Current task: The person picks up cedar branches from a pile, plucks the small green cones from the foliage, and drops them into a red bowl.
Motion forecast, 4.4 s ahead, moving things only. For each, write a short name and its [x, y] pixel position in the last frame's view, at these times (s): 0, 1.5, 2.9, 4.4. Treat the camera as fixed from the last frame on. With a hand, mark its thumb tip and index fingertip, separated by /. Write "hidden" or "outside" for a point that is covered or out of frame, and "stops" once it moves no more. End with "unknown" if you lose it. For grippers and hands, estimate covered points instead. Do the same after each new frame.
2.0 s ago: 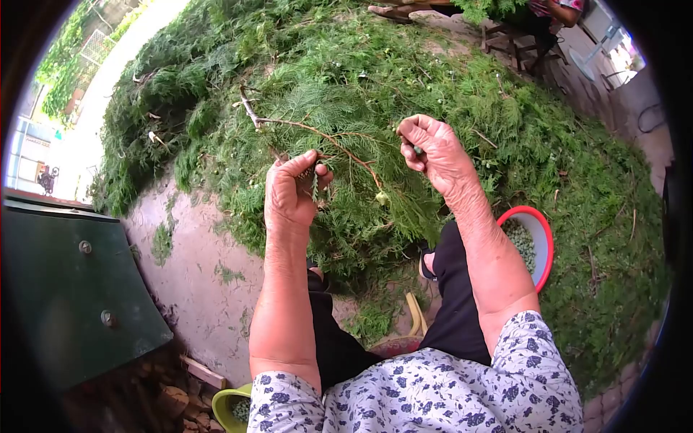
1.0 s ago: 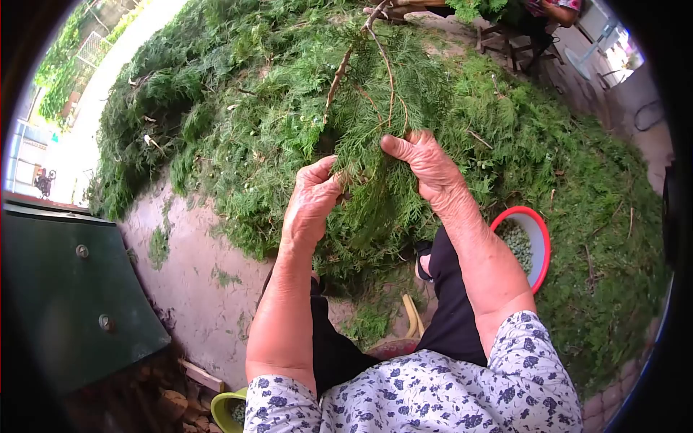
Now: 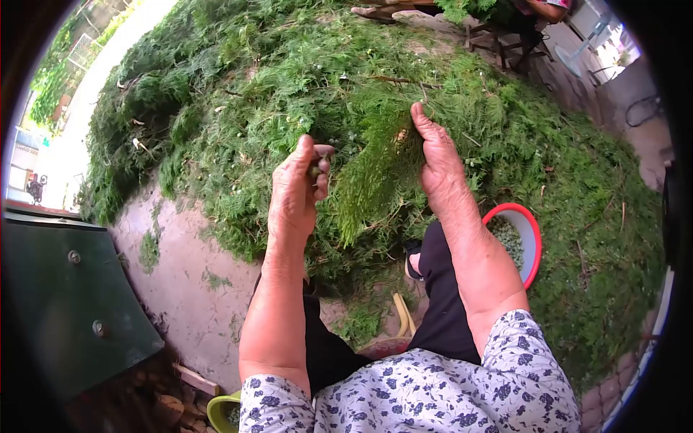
forked cedar branch: [384, 141] [311, 213] hidden hidden
left hand: [303, 140]/[319, 150] [320, 219]/[308, 210] [315, 224]/[296, 181] [183, 187]/[188, 183]
right hand: [417, 103]/[399, 113] [376, 221]/[386, 212] [316, 175]/[306, 174] [307, 185]/[309, 183]

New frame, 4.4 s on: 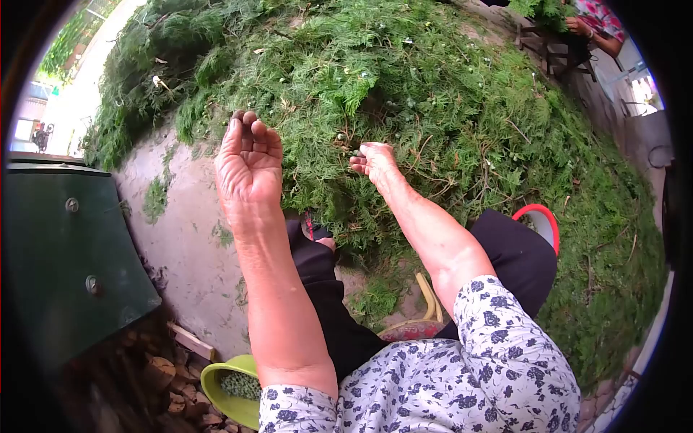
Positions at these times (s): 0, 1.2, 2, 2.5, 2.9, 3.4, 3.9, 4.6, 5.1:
small leafy cedar sprig: hidden [392, 69] [404, 92] [413, 228] hidden hidden hidden hidden hidden
thin cedar twig with long bare stem: hidden hidden hidden hidden hidden hidden [352, 166] [397, 118] [445, 117]
left hand: [232, 119]/[238, 115] [420, 106]/[365, 79] [440, 122]/[430, 108] [278, 102]/[288, 102] [177, 156]/[194, 149] [173, 156]/[186, 153] [179, 151]/[190, 146] [351, 111]/[354, 106] [424, 118]/[422, 98]
right hand: [361, 144]/[361, 143] [442, 146]/[449, 145] [429, 154]/[432, 139] [443, 235]/[444, 219] outside [325, 137]/[328, 125] [347, 153]/[348, 141] [406, 106]/[405, 95] [477, 91]/[455, 93]

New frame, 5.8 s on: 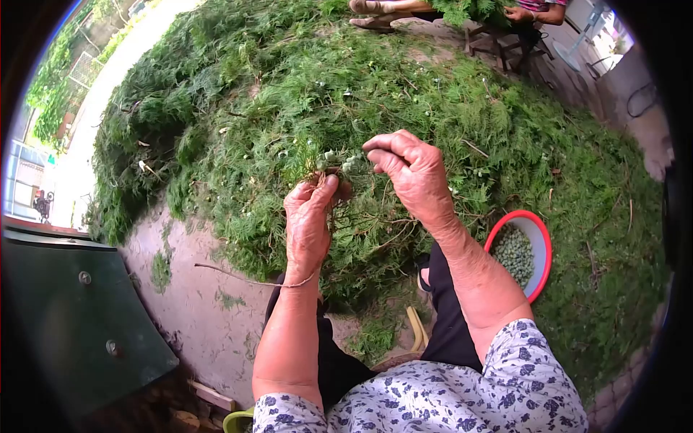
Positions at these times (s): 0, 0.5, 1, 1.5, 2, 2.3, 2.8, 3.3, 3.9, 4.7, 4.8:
thin cedar twig with long bare stem: [323, 184] [319, 186] [318, 186] [311, 190] [325, 190] [328, 196] [330, 195] [332, 194] stops
handful of small green cones: hidden hidden [368, 171] [388, 164] [375, 174] [376, 173] [377, 172] [380, 166] [375, 170] [368, 174] [367, 175]
left hand: [331, 178]/[334, 172] [336, 185]/[335, 185] [329, 182]/[328, 179] [338, 191]/[336, 185] [343, 195]/[340, 183] [345, 197]/[348, 189] [340, 198]/[341, 192] [343, 194]/[347, 191] stops
right hand: [373, 158]/[369, 147] [349, 182]/[348, 171] [346, 183]/[347, 166] [388, 139]/[375, 134] [350, 187]/[349, 177] [360, 177]/[355, 178] [375, 159]/[368, 153] [369, 174]/[358, 160] [359, 185]/[355, 185] [360, 186]/[355, 180] [370, 174]/[361, 169]

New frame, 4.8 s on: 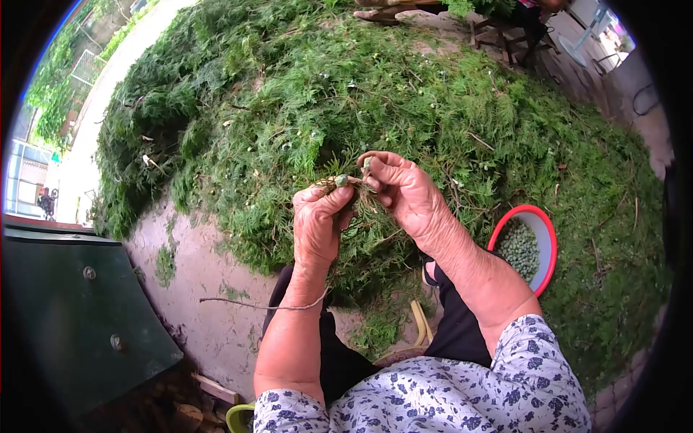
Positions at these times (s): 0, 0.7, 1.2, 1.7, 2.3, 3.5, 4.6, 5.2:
thin cedar twig with long bare stem: [338, 188] [339, 187] [327, 192] [336, 211] [328, 276] hidden hidden hidden
bushy cedar branch with cones: hidden hidden hidden hidden hidden hidden [436, 182] [450, 182]
handful of small green cones: [370, 166] [377, 167] [381, 168] [412, 154] hidden hidden hidden hidden
left hand: [349, 187]/[350, 186] [356, 186]/[357, 193] [347, 186]/[346, 173] [343, 181]/[348, 183] [294, 217]/[304, 214] [117, 349]/[116, 333] [264, 242]/[267, 233] [303, 220]/[304, 211]
right hand: [373, 165]/[364, 160] [359, 180]/[359, 181] [391, 146]/[371, 157] [422, 138]/[405, 140] [541, 228]/[539, 221] [456, 257]/[448, 248] [427, 222]/[421, 216] [451, 206]/[450, 205]

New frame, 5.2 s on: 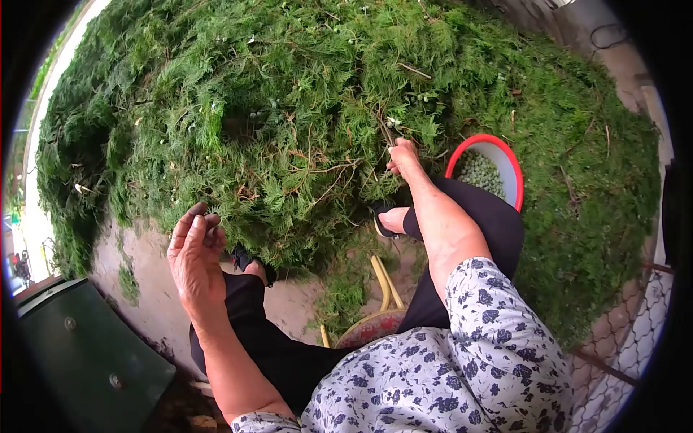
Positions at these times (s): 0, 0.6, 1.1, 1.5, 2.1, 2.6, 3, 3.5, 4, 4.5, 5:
bushy cedar branch with cones: [384, 121] [376, 135] [358, 175] [321, 213] [332, 222] [331, 224] [326, 218] [324, 216] [327, 217] [321, 218] [322, 223]
left hand: [196, 217]/[198, 205] [268, 193]/[271, 181] [297, 267]/[295, 252] [291, 269]/[287, 257] [327, 248]/[312, 236] [277, 237]/[279, 235] [314, 227]/[308, 218] [309, 216]/[311, 218] [283, 218]/[291, 221] [311, 209]/[310, 211] [310, 219]/[308, 221]
right hand: [390, 148]/[389, 147] [401, 175]/[407, 179] [380, 228]/[374, 229] [344, 225]/[341, 223] [349, 238]/[348, 240] [352, 238]/[351, 241] [352, 241]/[357, 245] [346, 245]/[345, 244] [354, 239]/[351, 243] [349, 250]/[361, 255] [357, 243]/[361, 242]

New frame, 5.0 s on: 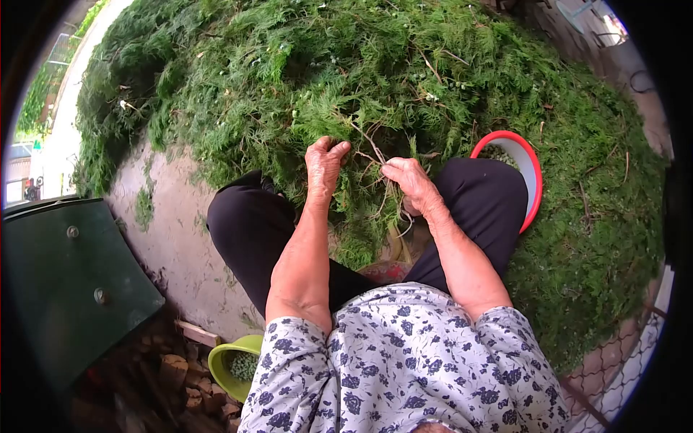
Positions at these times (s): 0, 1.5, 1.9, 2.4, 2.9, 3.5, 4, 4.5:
bushy cedar branch with cones: [357, 146] [374, 144] [362, 141] [361, 145] [360, 144] [361, 145] [361, 141] [363, 135]
left hand: [347, 142]/[345, 145] [365, 175]/[360, 187] [360, 170]/[356, 171] [367, 172]/[362, 170] [344, 171]/[336, 158] [361, 166]/[361, 169] [349, 156]/[353, 163] [379, 167]/[373, 168]
right hand: [385, 169]/[388, 174] [402, 142]/[399, 151] [399, 150]/[403, 133] [370, 175]/[371, 164] [367, 174]/[370, 166] [371, 174]/[373, 167] [381, 150]/[382, 145] [376, 154]/[375, 152]

